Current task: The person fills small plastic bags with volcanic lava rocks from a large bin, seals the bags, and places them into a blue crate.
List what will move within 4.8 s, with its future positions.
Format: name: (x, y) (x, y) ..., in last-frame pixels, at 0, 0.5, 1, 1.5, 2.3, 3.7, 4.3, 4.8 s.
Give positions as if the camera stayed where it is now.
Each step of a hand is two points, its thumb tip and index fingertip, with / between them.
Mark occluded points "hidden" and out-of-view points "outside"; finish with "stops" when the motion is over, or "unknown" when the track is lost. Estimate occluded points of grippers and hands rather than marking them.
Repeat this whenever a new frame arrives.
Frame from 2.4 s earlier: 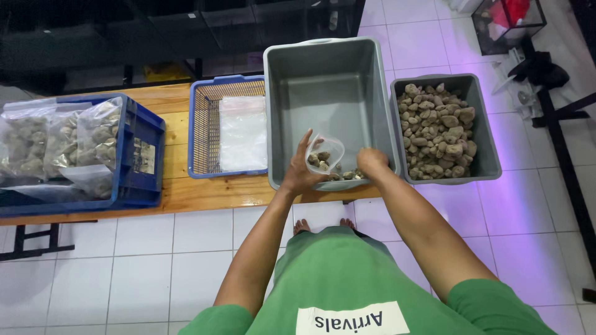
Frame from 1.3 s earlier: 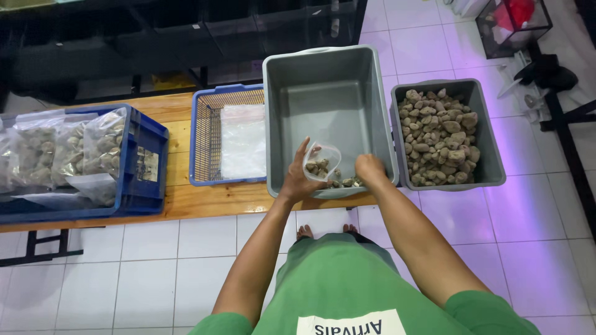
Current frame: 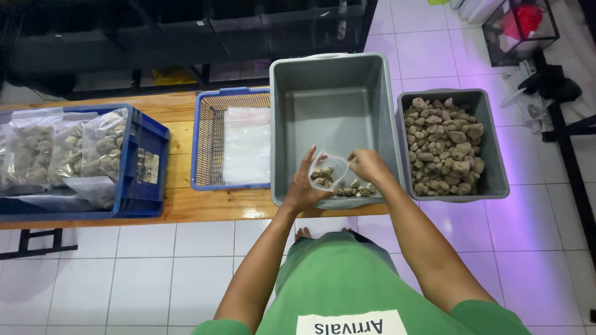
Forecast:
right hand: (348, 168)/(349, 163) (350, 167)/(350, 162) (347, 139)/(351, 137) (366, 162)/(370, 161) (331, 163)/(333, 150) (348, 135)/(348, 137) (338, 190)/(340, 184) (344, 193)/(346, 189)

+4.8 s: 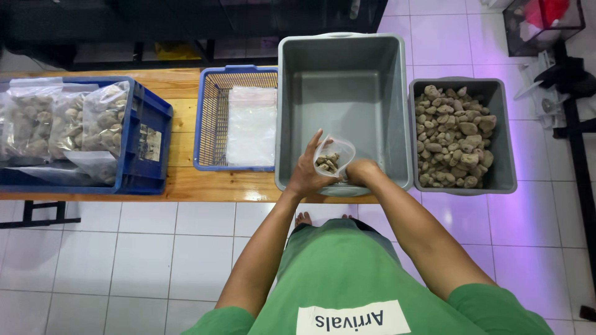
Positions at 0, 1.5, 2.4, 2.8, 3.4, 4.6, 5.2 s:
clear zip bag filled with lava rocks: (332, 158) (327, 160) (329, 168) (328, 171) stops
left hand: (341, 180)/(319, 130) (331, 150)/(325, 123) (311, 165)/(306, 160) (303, 168)/(303, 166) (300, 165)/(299, 165) (310, 169)/(307, 165) (320, 171)/(317, 166)
right hand: (350, 181)/(352, 177) (331, 189)/(333, 182) (353, 166)/(356, 166) (358, 163)/(359, 164) (359, 167)/(356, 157) (342, 163)/(347, 164) (337, 166)/(340, 165)

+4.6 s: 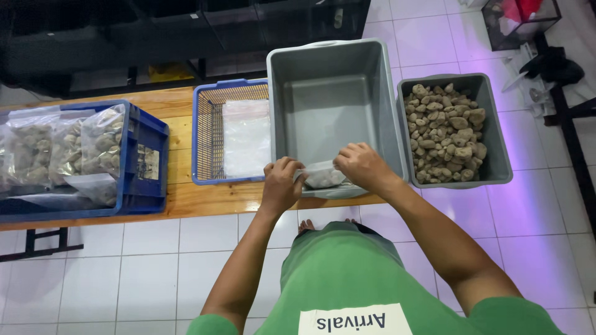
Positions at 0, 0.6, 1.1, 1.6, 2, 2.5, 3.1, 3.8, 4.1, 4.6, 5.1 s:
clear zip bag filled with lava rocks: (322, 176) (323, 177) (325, 178) (329, 176) (342, 167) (315, 143) (321, 157) (279, 153) (224, 161) (191, 169) (114, 172)
left hand: (307, 174)/(303, 170) (316, 174)/(313, 170) (320, 172)/(318, 170) (312, 175)/(317, 173) (325, 159)/(325, 160) (280, 90)/(293, 84) (293, 143)/(305, 142) (271, 152)/(279, 135) (221, 161)/(229, 143) (186, 168)/(192, 152) (106, 172)/(115, 155)
right hand: (337, 165)/(342, 165) (332, 168)/(335, 167) (330, 170)/(334, 169) (342, 165)/(345, 166) (353, 165)/(355, 141) (322, 159)/(315, 142) (323, 178)/(324, 159) (276, 164)/(277, 161) (212, 184)/(218, 176) (194, 190)/(195, 180) (115, 192)/(117, 185)

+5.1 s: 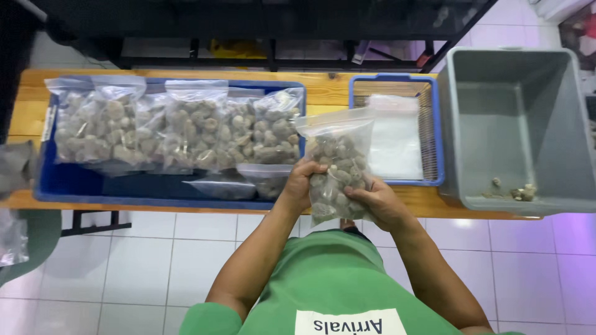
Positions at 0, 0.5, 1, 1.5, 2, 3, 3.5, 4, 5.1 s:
clear zip bag filled with lava rocks: (337, 166) (253, 172) (186, 153) (181, 169) (199, 187) (198, 181) (199, 178) (190, 179) (174, 179)
left hand: (329, 165)/(332, 146) (229, 166)/(237, 153) (151, 157)/(152, 144) (138, 171)/(141, 154) (155, 194)/(168, 176) (161, 185)/(165, 177) (155, 179)/(158, 176) (146, 176)/(142, 159) (359, 180)/(359, 151)
right hand: (343, 189)/(338, 180) (238, 197)/(237, 187) (164, 184)/(174, 172) (165, 189)/(174, 177) (196, 192)/(199, 181) (190, 177)/(196, 174) (196, 176)/(197, 172) (189, 169)/(188, 159) (357, 171)/(349, 147)

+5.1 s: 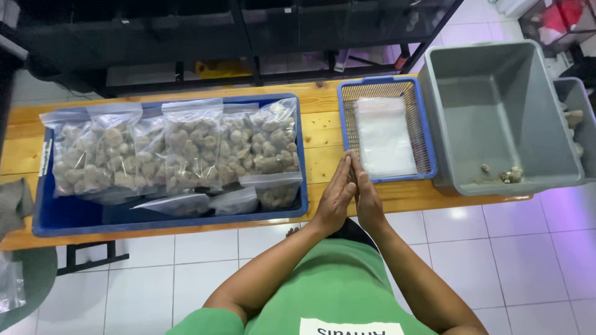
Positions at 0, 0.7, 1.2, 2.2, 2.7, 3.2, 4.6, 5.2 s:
clear zip bag, nearly empty: (385, 137) (385, 137) (375, 136) (405, 146) (435, 143) (457, 146) (548, 141) (533, 139)
left hand: (355, 184)/(351, 157) (421, 152)/(419, 143) (378, 171)/(376, 155) (397, 133)/(406, 123) (420, 157)/(417, 145) (455, 149)/(452, 154) (556, 139)/(554, 144) (534, 165)/(560, 112)
right hand: (352, 176)/(342, 154) (450, 154)/(428, 149) (458, 147)/(435, 144) (444, 146)/(436, 148) (442, 141)/(445, 145) (455, 145)/(459, 148) (548, 140)/(543, 139) (541, 162)/(544, 129)

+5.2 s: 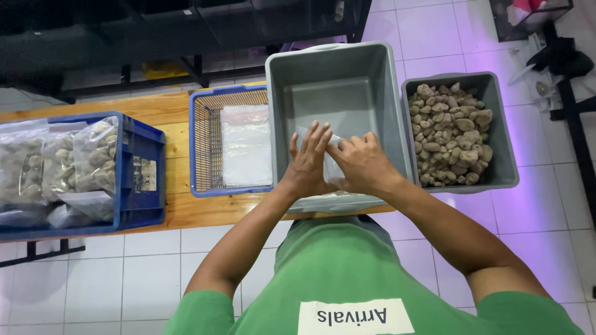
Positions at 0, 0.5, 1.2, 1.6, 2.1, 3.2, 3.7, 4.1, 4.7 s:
clear zip bag, nearly empty: (328, 156) (316, 168) (321, 169) (321, 171) (323, 172) (322, 173) (324, 172) stops
left hand: (338, 183)/(330, 131) (331, 187)/(293, 142) (335, 189)/(300, 142) (337, 193)/(301, 142) (338, 194)/(304, 144) (338, 195)/(302, 145) (340, 196)/(305, 144) stops
right hand: (333, 181)/(328, 147) (345, 180)/(347, 169) (337, 143)/(340, 136) (369, 173)/(364, 166) (375, 178)/(379, 175) (370, 186)/(367, 175) (331, 162)/(331, 140) (358, 176)/(361, 171) (371, 185)/(371, 183)

